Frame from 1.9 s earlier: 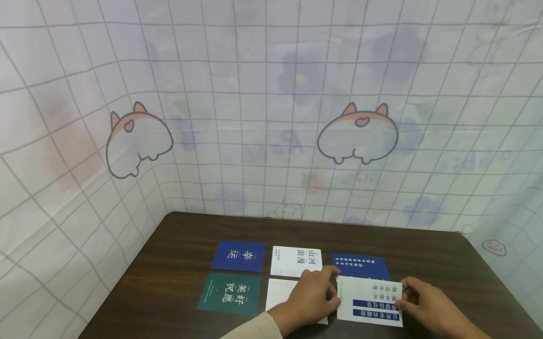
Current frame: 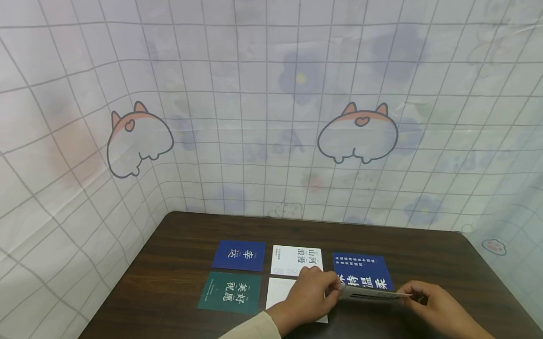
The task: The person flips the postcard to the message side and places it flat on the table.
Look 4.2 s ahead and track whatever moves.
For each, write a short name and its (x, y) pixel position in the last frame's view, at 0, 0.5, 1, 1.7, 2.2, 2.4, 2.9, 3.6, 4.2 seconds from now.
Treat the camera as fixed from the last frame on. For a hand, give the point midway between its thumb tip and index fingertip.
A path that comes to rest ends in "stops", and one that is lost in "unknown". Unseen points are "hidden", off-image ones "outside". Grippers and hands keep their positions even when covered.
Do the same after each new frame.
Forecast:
white postcard with blue stripes: (373, 295) (373, 296) (374, 300) (372, 306) stops
left hand: (335, 286) (333, 288) (336, 287) (339, 296) (338, 300) stops
right hand: (392, 294) (396, 296) (394, 295) (388, 303) stops

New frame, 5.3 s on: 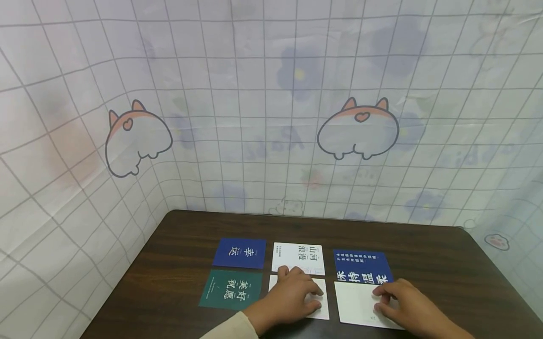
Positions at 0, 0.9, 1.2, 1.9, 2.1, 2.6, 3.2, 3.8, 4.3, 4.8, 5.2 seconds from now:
left hand: (319, 295) (305, 291) (299, 290) (286, 285) (283, 284) (274, 280) (267, 279) (256, 278) (248, 277) (240, 277) (235, 276)
right hand: (369, 299) (349, 291) (343, 290) (332, 287) (328, 286) (319, 284) (311, 283) (302, 284) (296, 284) (290, 283) (286, 283)

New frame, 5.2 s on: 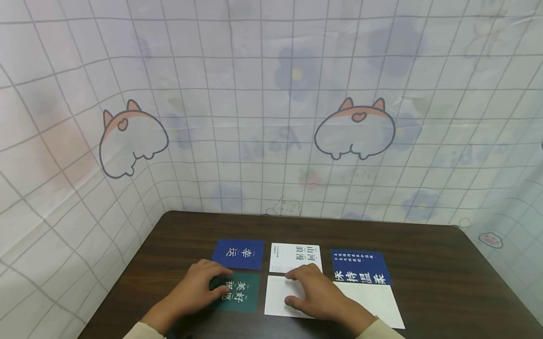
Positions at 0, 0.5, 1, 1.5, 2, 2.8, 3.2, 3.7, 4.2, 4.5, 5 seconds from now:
left hand: (233, 277) (223, 276) (216, 275) (210, 275) stops
right hand: (284, 283) (278, 284) (274, 284) (267, 282) (261, 282) (255, 283) stops

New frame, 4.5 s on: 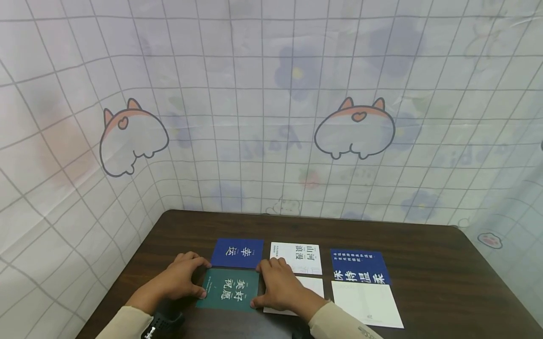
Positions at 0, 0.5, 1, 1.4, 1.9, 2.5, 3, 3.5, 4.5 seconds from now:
green postcard with white characters: (228, 289) (228, 289) (226, 291) (230, 285) (231, 280) (233, 276) (233, 275) (232, 277) (231, 283)
left hand: (211, 277) (211, 275) (209, 269) (210, 264) (207, 264) (208, 264) (208, 266) (206, 268) (211, 276)
right hand: (254, 283) (254, 281) (255, 276) (258, 272) (260, 276) (261, 273) (261, 274) (262, 277) (258, 283)

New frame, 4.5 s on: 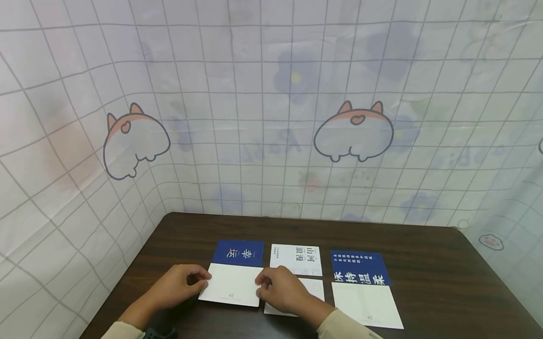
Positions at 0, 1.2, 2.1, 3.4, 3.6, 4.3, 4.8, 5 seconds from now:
left hand: (212, 277) (212, 284) (213, 285) (213, 261) (213, 259) (214, 251) stops
right hand: (258, 285) (257, 288) (256, 286) (263, 263) (264, 261) (260, 253) stops

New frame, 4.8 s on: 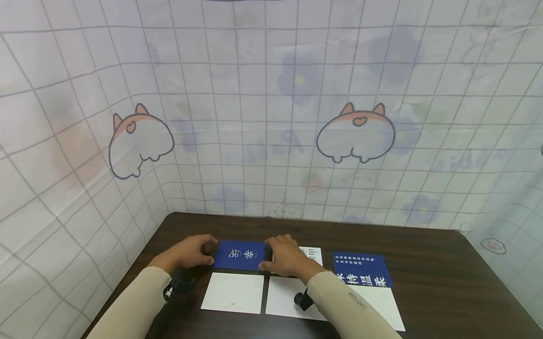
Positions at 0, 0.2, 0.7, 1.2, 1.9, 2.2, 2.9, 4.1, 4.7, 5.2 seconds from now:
blue postcard with two white characters: (239, 256) (240, 255) (240, 255) (240, 256) (240, 255) (241, 255) (241, 253) (244, 248) stops

